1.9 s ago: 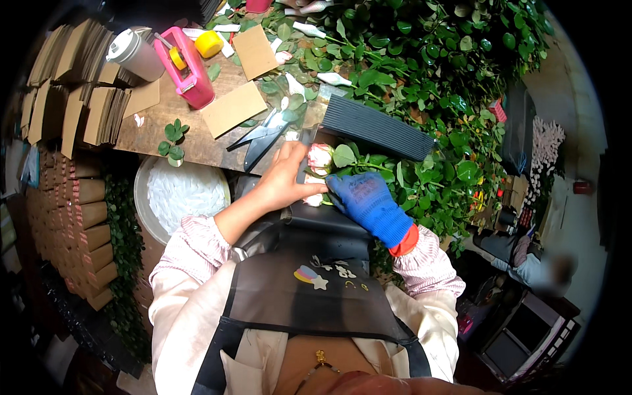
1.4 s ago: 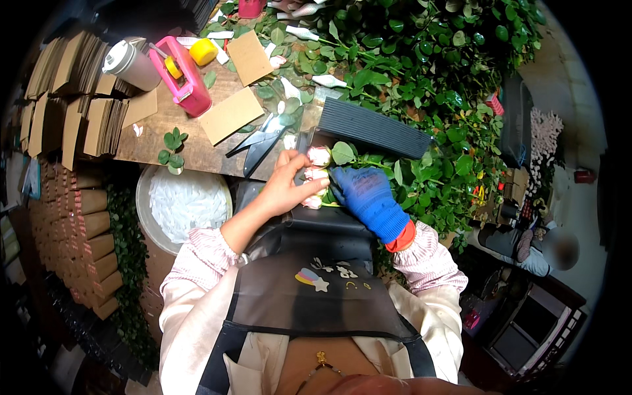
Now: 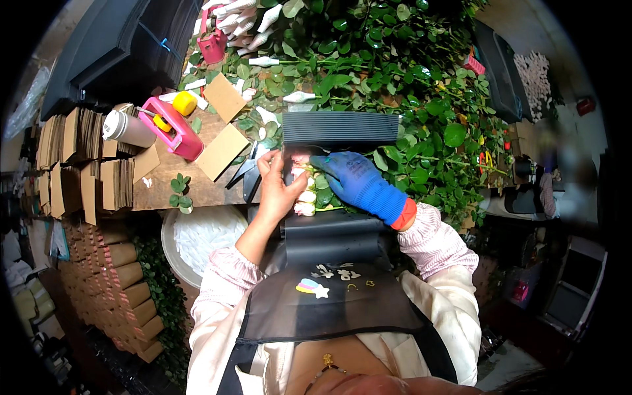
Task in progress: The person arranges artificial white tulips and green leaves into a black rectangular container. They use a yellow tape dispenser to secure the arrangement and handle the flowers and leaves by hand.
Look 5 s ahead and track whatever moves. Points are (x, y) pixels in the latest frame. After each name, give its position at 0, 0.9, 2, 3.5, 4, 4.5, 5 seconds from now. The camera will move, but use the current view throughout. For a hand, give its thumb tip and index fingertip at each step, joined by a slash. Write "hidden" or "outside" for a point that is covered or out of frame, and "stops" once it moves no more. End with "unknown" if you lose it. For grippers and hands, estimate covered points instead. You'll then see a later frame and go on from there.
black corrugated wrapping sheet: (336, 183) (346, 189) (338, 163) (343, 175) stops
brown cardboard piece: (222, 151) (222, 151) (222, 151) (316, 184) (314, 180) (319, 172) (319, 172)
leafy rose with white sleeve: (341, 64) (341, 64) (341, 64) (341, 64) (352, 63) (389, 90) (421, 197)
leafy rose with white sleeve: (375, 101) (375, 101) (375, 101) (375, 101) (375, 101) (375, 101) (407, 112)
left hand: (307, 174)/(291, 151) (301, 177)/(296, 168) (316, 210)/(317, 187) (282, 181)/(286, 162) (322, 187)/(327, 175) (328, 202)/(331, 173) (339, 205)/(341, 174)
right hand: (328, 177)/(315, 159) (415, 258)/(397, 230) (229, 211)/(219, 187) (322, 178)/(338, 192) (360, 56)/(362, 52) (447, 90)/(436, 73) (430, 124)/(427, 113)

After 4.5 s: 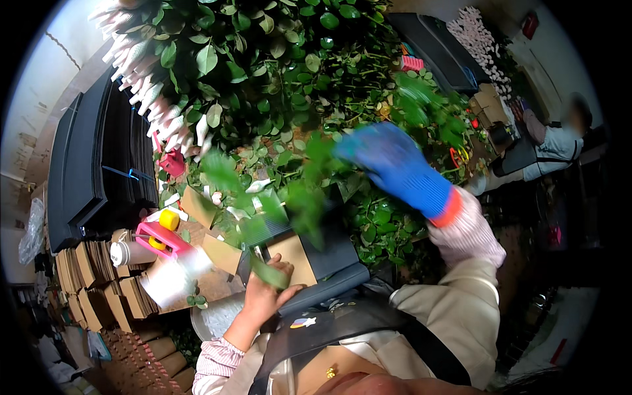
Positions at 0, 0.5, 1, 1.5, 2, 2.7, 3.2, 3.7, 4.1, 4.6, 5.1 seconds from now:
leafy rose with white sleeve: (321, 163) (395, 233) (395, 233) (395, 233) (395, 233) (395, 233) (395, 233) (395, 233) (395, 233) (395, 233) (388, 241)
leafy rose with white sleeve: (331, 173) (354, 165) (353, 177) (380, 223) (385, 209) stops
left hand: (298, 287)/(291, 267) (303, 291)/(297, 267) (299, 295)/(298, 269) (308, 296)/(304, 273) (308, 296)/(313, 278) (306, 295)/(312, 275) (303, 295)/(309, 278) (306, 314)/(306, 296) (311, 308)/(308, 285) (316, 310)/(309, 287) (310, 315)/(303, 290)
right hand: (358, 161)/(338, 154) (370, 180)/(363, 169) (387, 160)/(371, 152) (402, 237)/(399, 217) (403, 312)/(403, 311) (391, 332)/(391, 332) (395, 363)/(395, 364) (387, 378)/(388, 376) (400, 345)/(402, 340) (373, 342)/(366, 321) (337, 314)/(327, 303)

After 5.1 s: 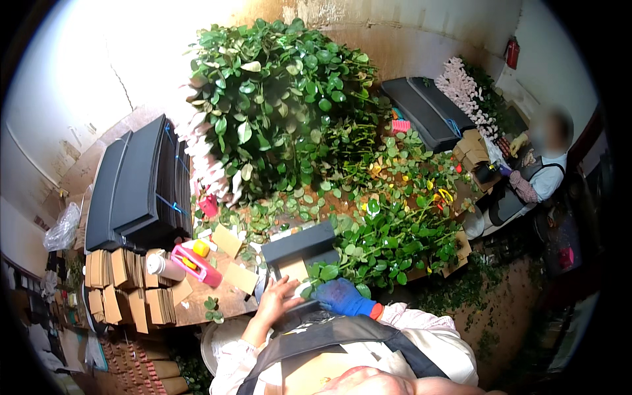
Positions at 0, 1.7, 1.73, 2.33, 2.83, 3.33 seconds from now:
leafy rose with white sleeve: (370, 265) (371, 251) stops
yellow and orange shears: (442, 197) (436, 189) (434, 189) (462, 167) (333, 167) (282, 156)
left hand: (302, 302)/(297, 283) (323, 271)/(318, 253) (322, 271)/(317, 253) (312, 274)/(307, 256) (297, 283)/(293, 266) (287, 286)/(282, 269)
right hand: (322, 305)/(315, 296) (436, 190)/(443, 183) (437, 190)/(444, 184) (458, 166)/(456, 166) (341, 177)/(339, 153) (280, 163)/(288, 146)

